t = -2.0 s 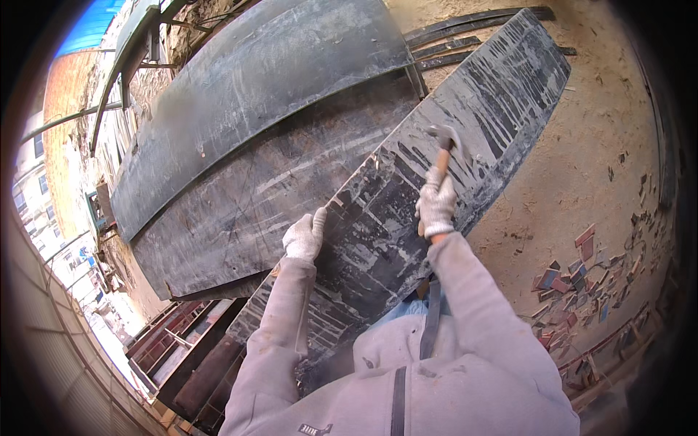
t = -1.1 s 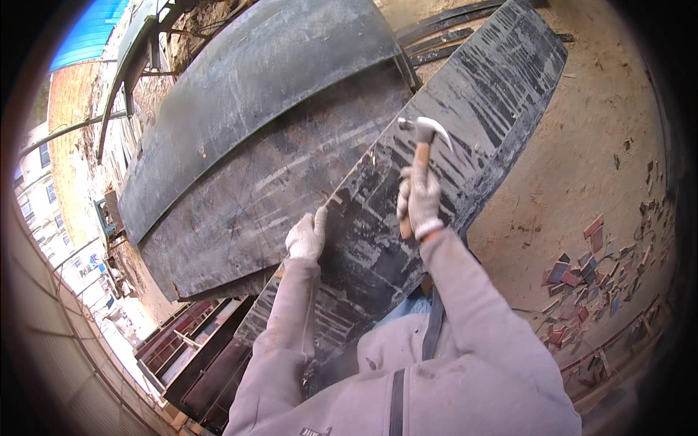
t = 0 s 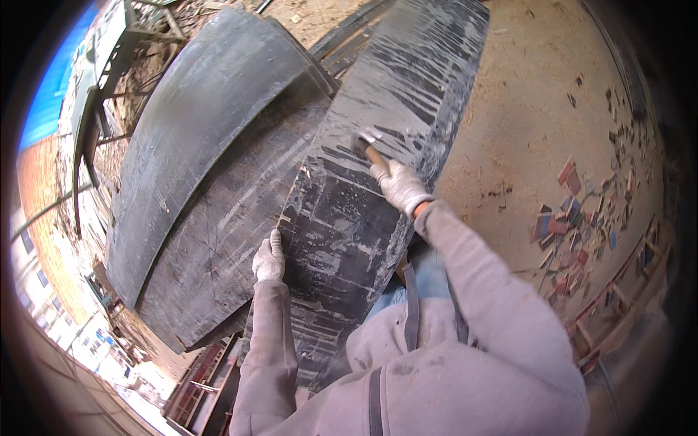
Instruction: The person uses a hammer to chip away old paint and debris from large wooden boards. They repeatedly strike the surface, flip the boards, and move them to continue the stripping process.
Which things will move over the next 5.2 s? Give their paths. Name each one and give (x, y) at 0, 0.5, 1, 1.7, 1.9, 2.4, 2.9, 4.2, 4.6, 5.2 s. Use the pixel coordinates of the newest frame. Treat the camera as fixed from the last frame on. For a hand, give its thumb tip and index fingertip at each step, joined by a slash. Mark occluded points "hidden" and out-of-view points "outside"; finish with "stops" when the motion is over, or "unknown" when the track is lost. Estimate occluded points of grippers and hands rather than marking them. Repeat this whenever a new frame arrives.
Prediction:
claw hammer with wooden handle: (378, 160) (473, 149) (481, 148) (478, 174) (468, 160) (462, 156) (492, 108) (486, 138) (447, 146) (464, 136)
left hand: (275, 232)/(273, 245) (271, 232)/(271, 244) (269, 230)/(271, 240) (268, 229)/(270, 244) (267, 228)/(268, 239) (268, 227)/(268, 238) (256, 226)/(272, 231) (270, 222)/(271, 236) (271, 220)/(273, 234) (278, 222)/(274, 230)
right hand: (373, 170)/(384, 173) (475, 140)/(470, 161) (472, 157)/(475, 164) (470, 166)/(461, 177) (460, 166)/(458, 175) (461, 163)/(451, 177) (481, 126)/(467, 139) (492, 133)/(466, 145) (444, 145)/(441, 164) (458, 143)/(449, 157)

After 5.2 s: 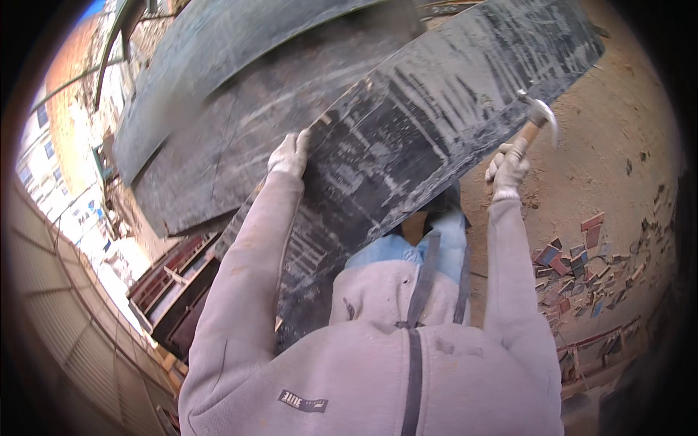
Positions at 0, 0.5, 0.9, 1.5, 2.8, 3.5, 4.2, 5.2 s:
claw hammer with wooden handle: (528, 135) (507, 170) (474, 227) (444, 211) (433, 220) (428, 237) (299, 278) (404, 276)
black board with heavy grey streaks: (409, 136) (387, 153) (403, 138) (387, 142) (374, 144) (375, 150) (351, 180) (364, 157)
left hand: (307, 132)/(299, 140) (252, 278)/(255, 278) (262, 268)/(274, 261) (260, 267)/(273, 261) (255, 272)/(271, 272) (253, 278)/(271, 279) (261, 279)/(284, 280) (259, 270)/(277, 260)
right hand: (519, 137)/(505, 145) (504, 175)/(494, 193) (470, 243)/(465, 237) (436, 202)/(424, 207) (425, 227)/(419, 229) (406, 239)/(413, 237) (297, 290)/(312, 282) (385, 279)/(392, 279)

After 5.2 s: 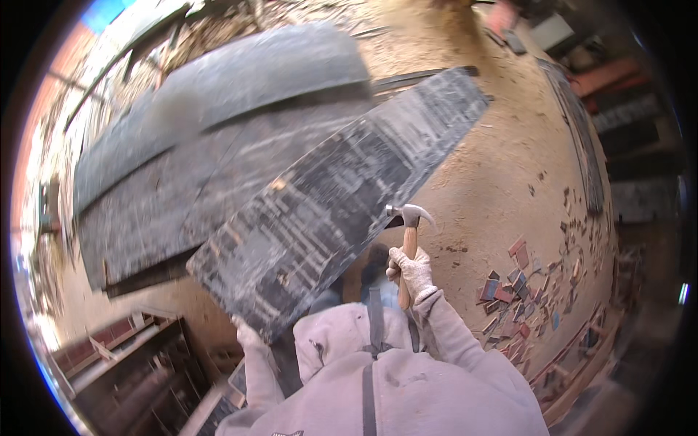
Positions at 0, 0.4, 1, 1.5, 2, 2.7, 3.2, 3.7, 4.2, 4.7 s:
claw hammer with wooden handle: (410, 242) (421, 223) (398, 208) (489, 132) (520, 180) (526, 190) (525, 140) (514, 143) (560, 168) (574, 159)
black board with heavy grey streaks: (344, 191) (351, 175) (366, 156) (455, 70) (501, 40) (557, 33) (515, 56) (546, 87) (546, 131) (541, 118)
left hand: (231, 314)/(248, 311) (210, 323)/(222, 330) (195, 313)/(192, 315) unknown
right hand: (395, 250)/(398, 255) (413, 216)/(407, 220) (395, 193)/(387, 202) (487, 119)/(482, 116) (515, 173)/(513, 182) (527, 184)/(520, 191) (530, 132)/(522, 132) (512, 129)/(508, 131) (555, 157)/(551, 157) (576, 152)/(572, 152)

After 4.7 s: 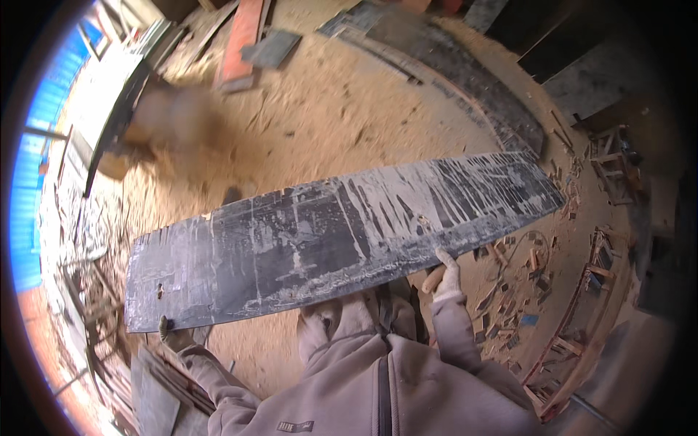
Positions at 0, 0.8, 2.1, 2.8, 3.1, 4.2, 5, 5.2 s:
claw hammer with wooden handle: (436, 274) (374, 279) (213, 343) (152, 393) (139, 369) (176, 404) (187, 411) (190, 411)
black board with heavy grey streaks: (344, 234) (301, 390) stops
smooth dark grey board: (153, 427) (153, 427) (153, 427) (153, 427) (153, 427) outside (186, 434) (189, 434)
left hand: (163, 320)/(165, 320) (277, 321)/(273, 314) (301, 398)/(300, 396) (225, 418)/(225, 415) (205, 417)/(207, 414) (212, 422)/(211, 412) (203, 412)/(196, 396) (203, 412)/(195, 398)
right hand: (443, 249)/(433, 256) (371, 275)/(371, 281) (221, 348)/(225, 342) (158, 397)/(160, 395) (144, 373)/(144, 371) (182, 409)/(183, 405) (187, 412)/(182, 406) (188, 411)/(183, 406)

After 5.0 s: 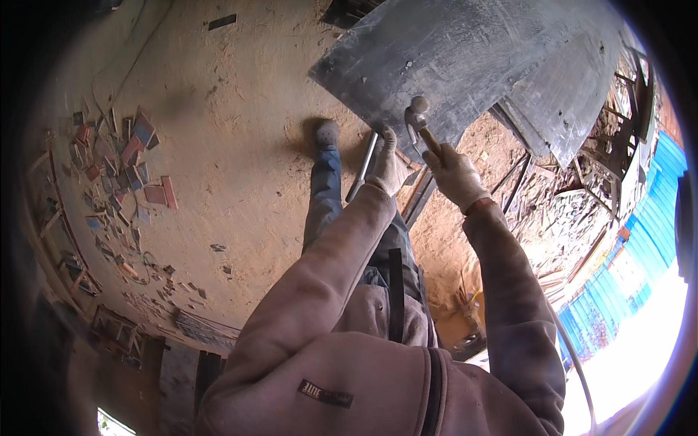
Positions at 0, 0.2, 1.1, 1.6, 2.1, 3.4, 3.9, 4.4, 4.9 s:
claw hammer with wooden handle: (430, 142) (416, 145) (470, 178) (447, 183) (445, 185) (431, 216) (459, 211) (478, 215) (482, 148)
smooth dark grey board: (480, 44) (467, 43) (474, 57) (473, 55) (485, 70) (499, 79) (530, 36) (526, 39) (501, 44)
left hand: (381, 127)/(400, 135) (379, 127)/(403, 131) (370, 130)/(389, 131) (376, 130)/(387, 140) (381, 134)/(374, 135) (370, 141)/(378, 152) (374, 143)/(380, 152) (374, 154)/(379, 154) (306, 210)/(322, 204)
right hand: (425, 154)/(436, 159) (418, 162)/(431, 163) (458, 197)/(457, 199) (446, 203)/(455, 201) (444, 205)/(455, 203) (438, 221)/(445, 219) (452, 226)/(446, 228) (472, 228)/(467, 225) (472, 172)/(480, 162)

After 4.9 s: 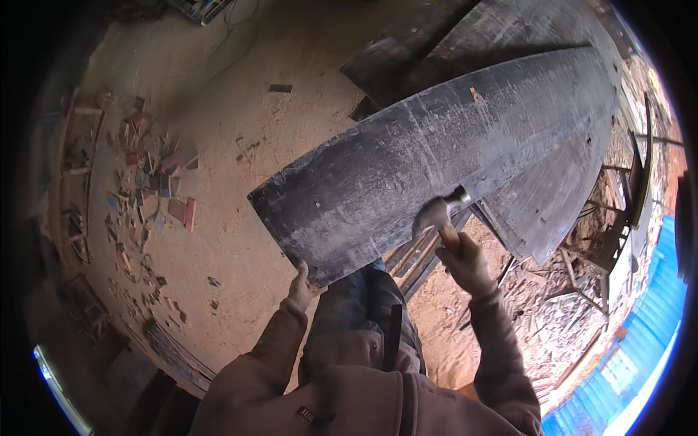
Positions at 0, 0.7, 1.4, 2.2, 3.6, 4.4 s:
claw hammer with wooden handle: (448, 233) (412, 127) (436, 122) (420, 134) (481, 173) (528, 174)
smooth dark grey board: (458, 147) (452, 153) (460, 160) (453, 150) (434, 155) (437, 146)
left hand: (303, 262)/(318, 265) (303, 266)/(314, 270) (312, 285)/(324, 286) (305, 277)/(320, 280) (274, 266)/(283, 267) (272, 270)/(282, 274)
right hand: (437, 252)/(446, 245) (430, 123)/(420, 114) (433, 136)/(438, 134) (424, 146)/(433, 155) (489, 187)/(494, 183) (515, 185)/(515, 188)

